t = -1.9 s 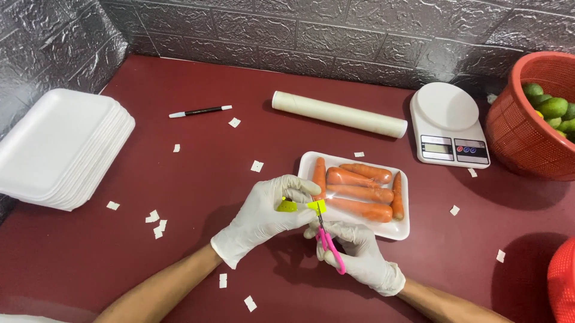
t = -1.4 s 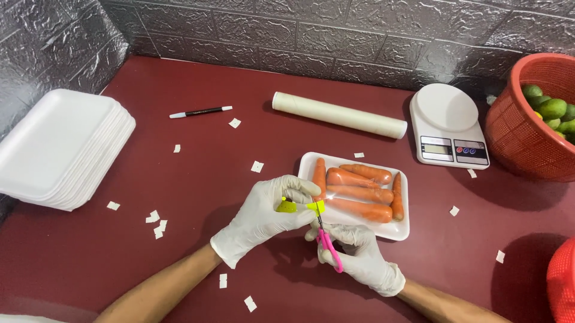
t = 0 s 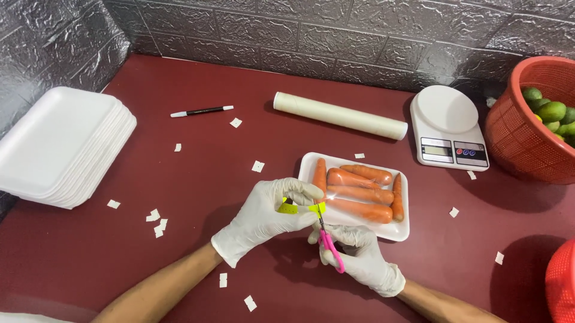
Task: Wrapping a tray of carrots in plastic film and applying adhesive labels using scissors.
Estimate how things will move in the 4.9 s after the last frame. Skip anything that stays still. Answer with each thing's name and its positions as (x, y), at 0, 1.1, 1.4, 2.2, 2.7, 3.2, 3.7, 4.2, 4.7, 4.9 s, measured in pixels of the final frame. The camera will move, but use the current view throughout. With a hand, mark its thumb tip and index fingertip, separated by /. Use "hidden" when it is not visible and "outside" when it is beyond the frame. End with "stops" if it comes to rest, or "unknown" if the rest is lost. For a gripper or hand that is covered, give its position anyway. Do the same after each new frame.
pink-handled scissors: (326, 240) (324, 243) (299, 281) (292, 304) (286, 287) (290, 263) (299, 259) stops
roll of yellow labels: (287, 207) (286, 213) (261, 197) (241, 210) stops
small yellow label: (318, 208) (309, 215) (276, 201) (304, 217) (321, 227) (312, 205) (326, 226) (329, 229) (335, 223) (338, 220)
left hand: (313, 216)/(321, 199) (310, 221)/(325, 211) (271, 207)/(297, 204) (313, 219)/(306, 229) (312, 220)/(310, 226) (303, 198)/(303, 204) (318, 217)/(324, 224) (328, 222)/(326, 219) (333, 226)/(331, 225) (331, 224)/(332, 226)
right hand: (321, 251)/(315, 245) (319, 255)/(310, 241) (303, 286)/(307, 296) (308, 301)/(292, 306) (319, 277)/(290, 284) (302, 270)/(297, 262) (339, 225)/(335, 226) (328, 235)/(331, 232) (331, 231)/(337, 233) (333, 227)/(335, 224)

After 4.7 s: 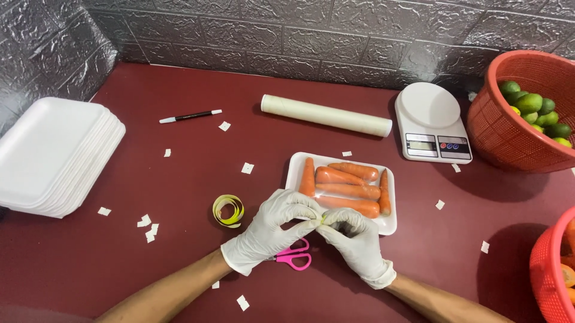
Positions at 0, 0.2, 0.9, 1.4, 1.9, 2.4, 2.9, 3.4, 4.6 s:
small yellow label: (322, 220) (324, 216) (322, 216) (321, 214) (319, 217) (319, 216) (311, 203) (320, 212) (318, 218)
left hand: (318, 222)/(316, 221) (317, 221)/(317, 222) (318, 221)/(316, 222) (318, 222)/(315, 220) (316, 218)/(311, 220) (314, 218)/(308, 219) (305, 203)/(302, 207) (310, 219)/(314, 219) (309, 209)/(306, 214)

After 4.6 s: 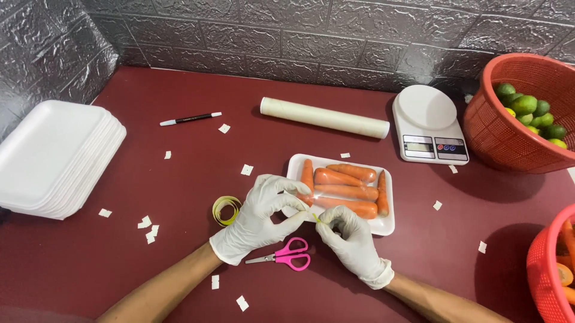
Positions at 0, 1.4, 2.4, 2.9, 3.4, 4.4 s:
small yellow label: (316, 218) (323, 200) (362, 189) (359, 192) (357, 190) (352, 200)
left hand: (307, 209)/(304, 214) (306, 193)/(306, 201) (329, 183)/(328, 192) (338, 182)/(332, 183) (336, 184)/(327, 175) (289, 178)/(293, 161)
right hand: (320, 225)/(325, 229) (291, 281)/(288, 273) (293, 283)/(293, 275) (293, 282)/(293, 274) (294, 282)/(292, 275) (290, 271)/(288, 264)

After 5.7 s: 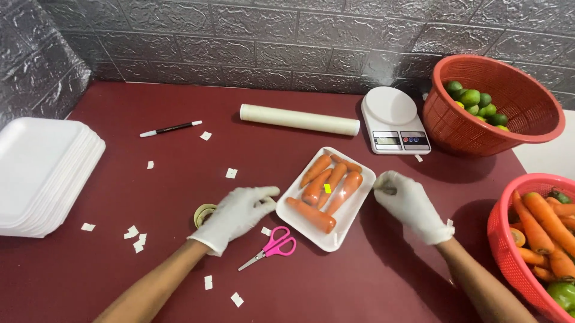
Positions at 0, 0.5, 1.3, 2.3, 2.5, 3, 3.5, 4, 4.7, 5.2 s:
wrapped white tray of carrots: (326, 197) (331, 192) (332, 192) (330, 191) (328, 191) (335, 185) (336, 185) (335, 186) (335, 186) (333, 201)
black marker with white ends: (171, 128) (171, 128) (171, 128) (171, 128) (171, 128) (169, 127) (169, 129) (182, 123) (260, 154) (276, 166)
left hand: (274, 206)/(280, 194) (291, 219)/(295, 217) (294, 220)/(297, 216) (273, 194)/(282, 178) (236, 172)/(237, 165) (153, 147)/(145, 132) (155, 146)/(154, 136) (172, 140)/(173, 136) (243, 164)/(241, 167) (259, 178)/(257, 175)
right hand: (372, 195)/(374, 187) (364, 166)/(362, 154) (364, 170)/(369, 158) (351, 212)/(373, 177) (331, 243)/(327, 197) (376, 220)/(344, 213) (324, 221)/(352, 164) (319, 226)/(341, 160) (310, 219)/(337, 159) (326, 250)/(338, 171)

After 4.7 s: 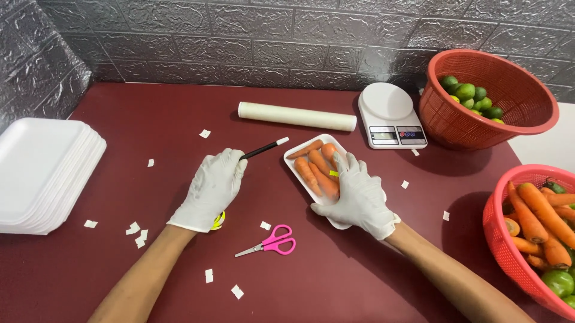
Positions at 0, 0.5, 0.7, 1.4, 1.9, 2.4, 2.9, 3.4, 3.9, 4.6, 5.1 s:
wrapped white tray of carrots: (332, 181) (331, 196) (333, 196) (336, 197) (335, 194) (331, 192) stops
black marker with white ends: (259, 151) (274, 164) (306, 196) (405, 193) (403, 182) (384, 175) (373, 169) (372, 174) stops
left hand: (242, 161)/(240, 164) (258, 174)/(257, 172) (285, 202)/(284, 197) (271, 189)/(280, 183) (273, 185)/(279, 177) (277, 191)/(281, 182) (278, 194)/(281, 180) (278, 195)/(282, 181) (280, 191)/(284, 178) stops
right hand: (308, 213)/(334, 154) (325, 244)/(336, 166) (318, 245)/(322, 179) (391, 177)/(377, 167) (391, 171)/(386, 160) (365, 167)/(360, 152) (345, 179)/(340, 177) (340, 182)/(338, 177) (342, 183)/(341, 181) stops

